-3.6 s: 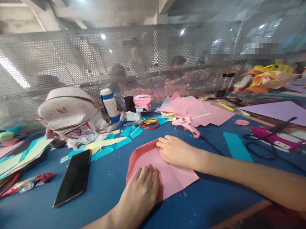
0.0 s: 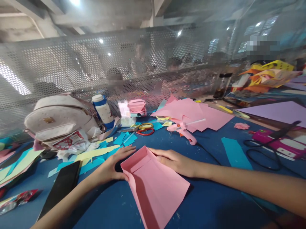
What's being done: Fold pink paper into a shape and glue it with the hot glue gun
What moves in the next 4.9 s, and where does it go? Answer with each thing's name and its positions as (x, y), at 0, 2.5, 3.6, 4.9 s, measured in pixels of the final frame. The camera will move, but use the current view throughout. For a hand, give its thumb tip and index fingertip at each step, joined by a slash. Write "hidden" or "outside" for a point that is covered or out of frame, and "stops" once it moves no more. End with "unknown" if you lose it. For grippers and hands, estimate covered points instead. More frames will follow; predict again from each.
creased pink paper sheet: (154, 184) (146, 165) (153, 171) (155, 173)
right hand: (156, 157)/(146, 148) (160, 168)/(155, 177) (149, 194)/(136, 187) (148, 189)/(140, 177)

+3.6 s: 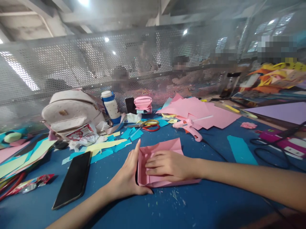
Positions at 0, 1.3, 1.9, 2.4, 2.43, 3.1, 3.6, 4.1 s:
creased pink paper sheet: (162, 162) (163, 164) (163, 163) (164, 165) (164, 165) (167, 170) (166, 168) (164, 164)
right hand: (158, 182)/(145, 176) (156, 178)/(149, 167) (155, 178)/(148, 168) (161, 187)/(148, 185) (160, 187)/(148, 184) (157, 184)/(146, 169) (159, 189)/(151, 190) (160, 184)/(145, 182)

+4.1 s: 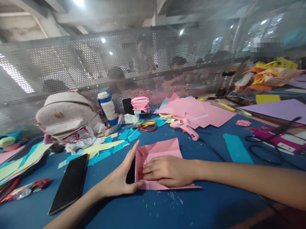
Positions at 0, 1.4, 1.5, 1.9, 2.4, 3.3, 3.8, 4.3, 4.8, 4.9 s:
creased pink paper sheet: (161, 164) (161, 170) (163, 172) (145, 138) (146, 140) (146, 146) (147, 147) (147, 149) (148, 152) (149, 154)
left hand: (143, 183)/(138, 143) (141, 187)/(132, 140) (141, 187)/(131, 139) (133, 161)/(108, 125) (143, 171)/(118, 133) (129, 150)/(128, 151) (131, 151)/(133, 151) (134, 154)/(129, 155) (136, 155)/(132, 156) (137, 158)/(133, 153)
right hand: (157, 185)/(142, 183) (158, 143)/(153, 138) (158, 143)/(156, 140) (168, 127)/(162, 121) (157, 155)/(149, 137) (159, 156)/(148, 140) (160, 157)/(147, 142) (160, 159)/(147, 145) (160, 152)/(147, 141) (160, 152)/(147, 140)

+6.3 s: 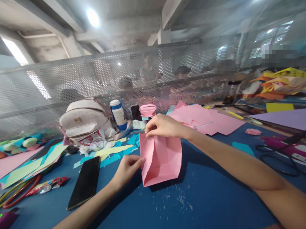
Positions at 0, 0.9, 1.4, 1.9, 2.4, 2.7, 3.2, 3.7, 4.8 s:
creased pink paper sheet: (161, 159) (160, 162) (155, 158) (152, 153) (150, 145) (148, 140) (149, 141) (150, 144) (149, 156)
left hand: (146, 157)/(147, 169) (147, 159)/(148, 166) (142, 154)/(145, 151) (139, 153)/(142, 147) (137, 152)/(139, 145) (139, 153)/(140, 144) (140, 154)/(142, 146) (142, 156)/(143, 147) (142, 154)/(144, 152)
right hand: (148, 135)/(149, 137) (151, 162)/(142, 155) (142, 151)/(145, 152) (141, 147)/(145, 146) (137, 148)/(139, 149) (138, 147)/(139, 148) (137, 147)/(138, 142) (138, 150)/(140, 147) (148, 137)/(143, 135)

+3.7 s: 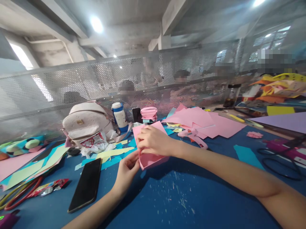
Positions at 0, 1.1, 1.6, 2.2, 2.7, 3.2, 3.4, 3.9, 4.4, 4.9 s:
creased pink paper sheet: (151, 146) (150, 159) (156, 167) (156, 172) (151, 198) (150, 176) (152, 178) (154, 179) stops
left hand: (144, 159)/(145, 150) (144, 156)/(145, 155) (147, 159)/(147, 166) (145, 165)/(139, 173) (141, 167)/(141, 167) (155, 191)/(160, 187) (158, 195)/(163, 188) (156, 194)/(162, 174) (166, 195)/(166, 170) (172, 203)/(166, 172)
right hand: (139, 153)/(141, 150) (149, 140)/(145, 138) (145, 144)/(145, 144) (155, 155)/(160, 148) (151, 172)/(148, 170) (167, 182)/(162, 173) (168, 178)/(175, 180) (168, 171)/(163, 168) (169, 168)/(166, 166) (172, 173)/(166, 171)

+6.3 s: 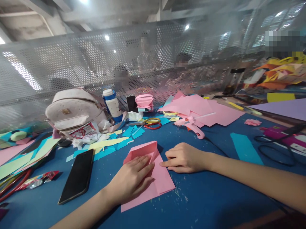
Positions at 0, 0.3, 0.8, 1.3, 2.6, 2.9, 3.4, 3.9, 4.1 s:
left hand: (152, 178)/(156, 164) (152, 177)/(156, 160) (153, 180)/(158, 167) (164, 197)/(163, 160) (157, 190)/(159, 170) (156, 187)/(158, 174) (155, 178)/(161, 168) (157, 179)/(163, 162) (156, 176)/(160, 158)
right hand: (170, 168)/(161, 165) (166, 162)/(159, 155) (167, 165)/(159, 160) (167, 159)/(166, 159) (163, 164)/(169, 164) (168, 170)/(170, 169) (164, 151)/(158, 144) (162, 153)/(157, 144) (163, 157)/(162, 152)

